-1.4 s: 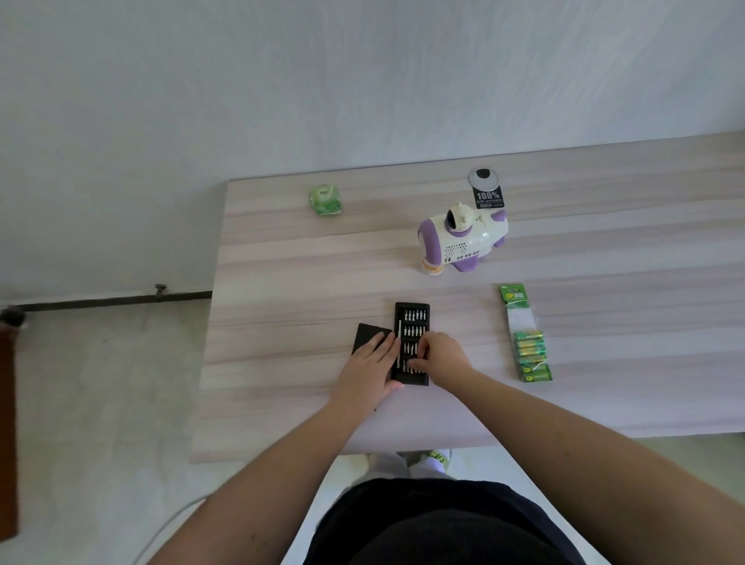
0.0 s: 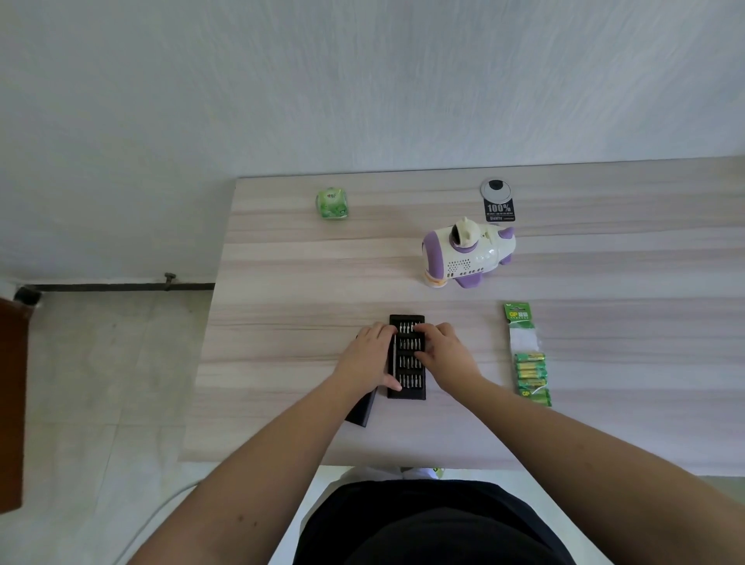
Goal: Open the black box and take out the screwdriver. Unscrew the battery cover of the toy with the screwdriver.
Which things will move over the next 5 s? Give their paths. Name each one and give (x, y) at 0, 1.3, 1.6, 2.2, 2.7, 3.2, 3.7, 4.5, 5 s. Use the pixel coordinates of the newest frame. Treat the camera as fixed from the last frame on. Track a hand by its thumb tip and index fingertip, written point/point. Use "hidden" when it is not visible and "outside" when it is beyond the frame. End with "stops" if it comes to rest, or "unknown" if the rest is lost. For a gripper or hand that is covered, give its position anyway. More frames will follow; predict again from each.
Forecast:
silver screwdriver: (393, 354) (393, 354) (393, 354) (394, 355) (392, 357) (388, 352) (410, 286) (347, 338) (309, 395)
left hand: (401, 387)/(393, 327) (403, 386)/(391, 330) (404, 385)/(391, 331) (402, 384)/(390, 331) (396, 363)/(388, 335) (394, 335)/(397, 325) (413, 291)/(419, 269) (362, 330)/(376, 297) (308, 381)/(299, 372)
right hand: (418, 351)/(417, 326) (411, 347)/(412, 335) (409, 344)/(411, 335) (407, 343)/(410, 340) (408, 342)/(410, 342) (410, 322)/(414, 323) (434, 266)/(438, 265) (393, 308)/(395, 312) (354, 360)/(320, 365)

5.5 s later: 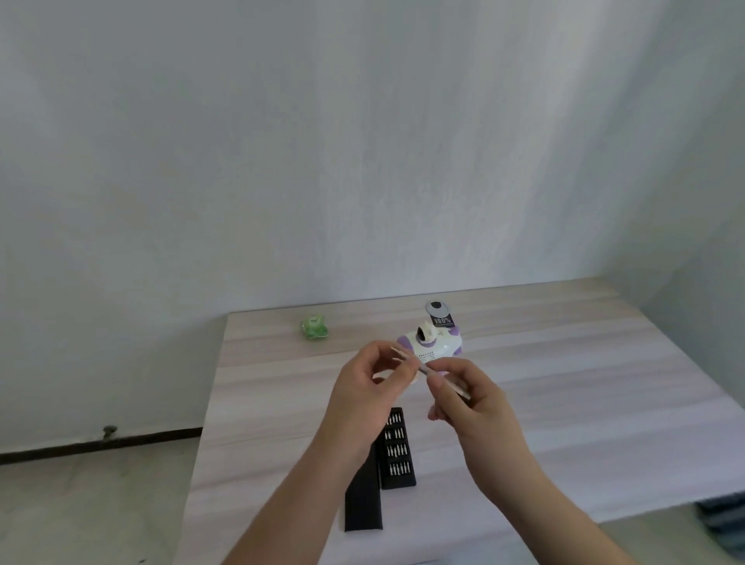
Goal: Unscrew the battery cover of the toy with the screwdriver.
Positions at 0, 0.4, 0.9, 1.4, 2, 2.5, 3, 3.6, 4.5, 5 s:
white and purple toy bubble gun: (433, 344) (433, 344) (442, 339) (433, 345) (436, 360) stops
silver screwdriver: (433, 374) (486, 336) (483, 317) (463, 332) (462, 357) (454, 356) (451, 353) (437, 346) stops
left hand: (416, 359)/(415, 359) (459, 330)/(459, 326) (443, 343)/(412, 318) (444, 360)/(409, 323) (449, 362)/(425, 332) (444, 361)/(423, 333) (444, 360)/(424, 334) (441, 362)/(422, 332) stops
right hand: (430, 377)/(426, 371) (477, 333)/(472, 326) (479, 313)/(475, 312) (460, 330)/(456, 330) (457, 353)/(455, 356) (450, 352)/(448, 358) (448, 352)/(448, 358) (450, 346)/(441, 343) (431, 336)/(446, 338) (431, 333)/(447, 339)

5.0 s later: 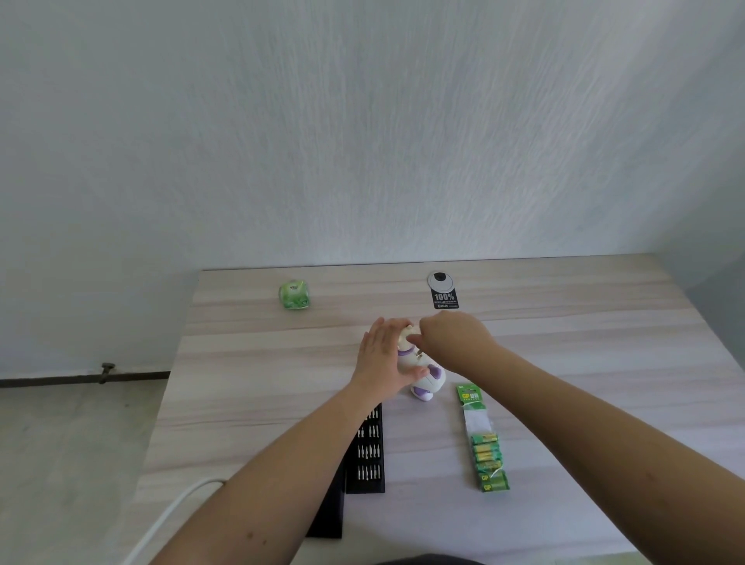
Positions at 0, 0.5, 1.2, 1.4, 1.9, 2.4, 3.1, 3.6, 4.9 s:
right hand: (416, 332)/(436, 342) (417, 338)/(432, 333) (442, 342)/(433, 334) (424, 343)/(421, 330) (428, 342)/(422, 325) (425, 329)/(443, 345) (431, 339)/(432, 337) (425, 333)/(431, 339) (431, 337)/(428, 335)

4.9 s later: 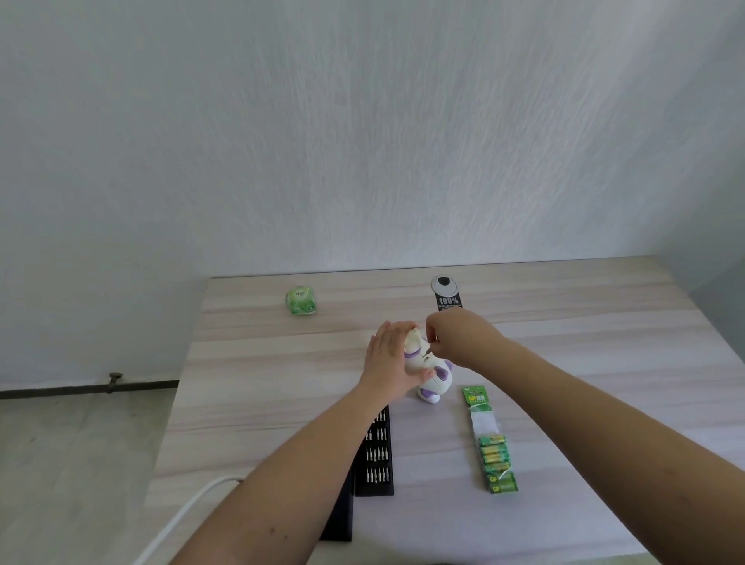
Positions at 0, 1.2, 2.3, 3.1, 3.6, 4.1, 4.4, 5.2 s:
white and purple toy bubble gun: (427, 367) (423, 362) (412, 360) stops
silver screwdriver: (431, 350) (457, 383) (433, 412) (434, 440) (428, 442) (413, 449) (399, 455) (398, 457)
left hand: (433, 372)/(413, 329) (425, 372)/(398, 313) (411, 405)/(416, 397) (392, 424)/(399, 426) (404, 444)/(404, 445) (391, 448)/(391, 447) (381, 460)/(381, 459) (385, 450)/(384, 450)
right hand: (437, 338)/(434, 336) (463, 384)/(452, 381) (437, 409)/(431, 412) (442, 442)/(432, 440) (438, 446)/(430, 439) (413, 452)/(419, 451) (396, 458)/(406, 457) (411, 464)/(408, 464)

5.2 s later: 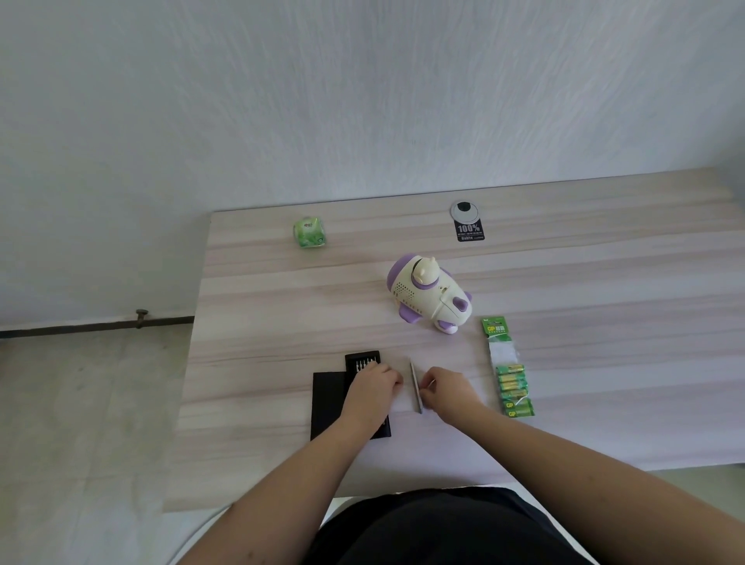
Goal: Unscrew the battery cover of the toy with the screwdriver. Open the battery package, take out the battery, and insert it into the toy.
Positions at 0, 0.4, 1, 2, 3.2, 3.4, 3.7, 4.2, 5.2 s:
white and purple battery cover: (458, 303) (458, 303) (458, 303) hidden hidden hidden hidden (464, 288) (556, 354)
left hand: (401, 379)/(401, 379) (385, 367)/(388, 369) (439, 319)/(404, 248) (439, 310)/(426, 252) (435, 307)/(422, 258) stops
right hand: (427, 391)/(424, 392) (444, 372)/(439, 379) (456, 287)/(458, 272) (445, 282)/(442, 269) (443, 295)/(441, 277) (443, 294)/(441, 276) (452, 298)/(449, 267) (456, 284)/(455, 285) (544, 344)/(544, 338)

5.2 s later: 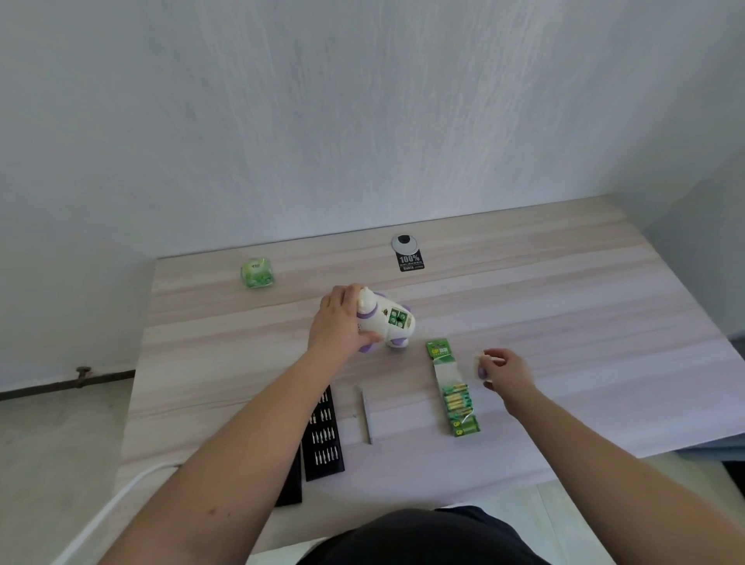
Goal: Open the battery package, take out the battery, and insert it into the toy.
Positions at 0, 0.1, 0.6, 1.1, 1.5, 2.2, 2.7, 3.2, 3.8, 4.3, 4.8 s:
white and purple toy bubble gun: (383, 318) (383, 318) (383, 318) (383, 319) (377, 323) (364, 286) (348, 271) (365, 270) (390, 271) (403, 257) (369, 262)
bunch of green batteries: (398, 318) (398, 318) (398, 318) (398, 318) (398, 318) hidden hidden hidden hidden (398, 313) (409, 333)
left hand: (380, 339)/(362, 290) (381, 338)/(361, 289) (380, 339)/(359, 290) (382, 340)/(360, 289) (364, 344)/(356, 300) (318, 317)/(327, 329) (322, 298)/(332, 300) (337, 293)/(339, 295) (359, 271)/(350, 280) (374, 250)/(361, 263) (339, 274)/(345, 288)
right hand: (483, 361)/(483, 355) (482, 367)/(484, 363) (485, 365)/(490, 369) (456, 319)/(449, 319) (393, 311)/(391, 306) (394, 293)/(382, 293) (373, 285)/(354, 290) (405, 275)/(371, 278) (388, 283)/(372, 273) (401, 286)/(392, 283) (402, 283)/(391, 305)

